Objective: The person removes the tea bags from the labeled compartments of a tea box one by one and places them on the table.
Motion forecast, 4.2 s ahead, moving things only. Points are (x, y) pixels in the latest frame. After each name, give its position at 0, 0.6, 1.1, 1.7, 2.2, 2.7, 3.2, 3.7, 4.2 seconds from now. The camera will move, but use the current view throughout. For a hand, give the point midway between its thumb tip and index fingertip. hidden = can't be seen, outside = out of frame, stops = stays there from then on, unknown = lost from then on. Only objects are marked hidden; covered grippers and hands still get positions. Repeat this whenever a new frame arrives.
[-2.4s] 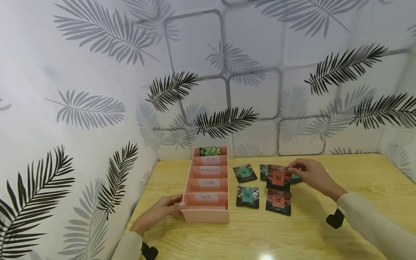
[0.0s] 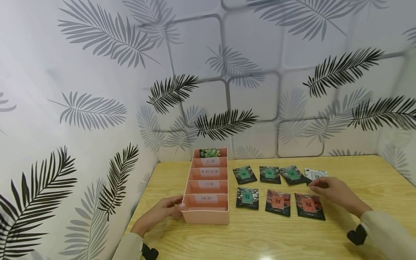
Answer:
right hand: (301, 182) (284, 169) (261, 160) (238, 152) (221, 147) (217, 148) (215, 149) (216, 147) (225, 140)

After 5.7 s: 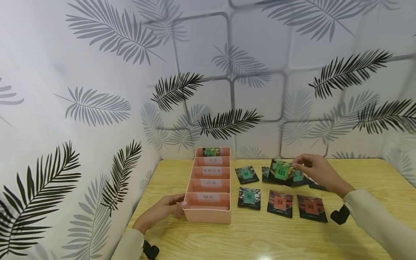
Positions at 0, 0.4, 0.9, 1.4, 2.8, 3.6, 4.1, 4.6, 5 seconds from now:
green tea bag: (281, 172) (308, 185) (336, 200) (347, 209) stops
right hand: (287, 162) (313, 172) (336, 183) (345, 192) (338, 186) (305, 169) (277, 160) (254, 151) (236, 148)

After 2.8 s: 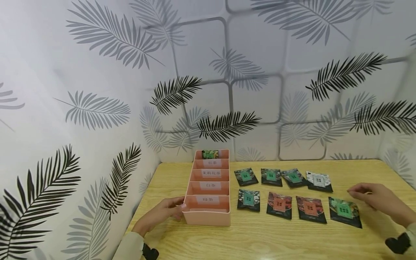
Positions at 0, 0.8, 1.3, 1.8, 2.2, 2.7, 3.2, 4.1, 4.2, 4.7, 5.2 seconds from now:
green tea bag: (210, 155) (210, 155) (210, 155) (210, 155) (210, 155) (210, 155) (210, 154) (209, 153) (209, 152) (215, 146) (228, 151)
right hand: (336, 186) (304, 170) (276, 162) (252, 153) (235, 150) (224, 148) (216, 148) (214, 151) (215, 149) (222, 141) (237, 144)

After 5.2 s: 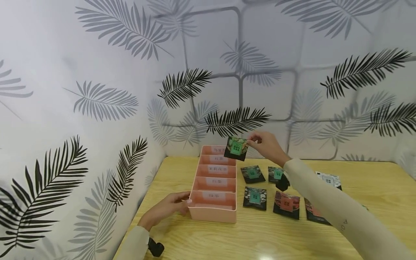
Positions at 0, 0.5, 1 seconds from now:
green tea bag: (236, 148) (249, 163) (256, 180)
right hand: (245, 141) (256, 153) (263, 169)

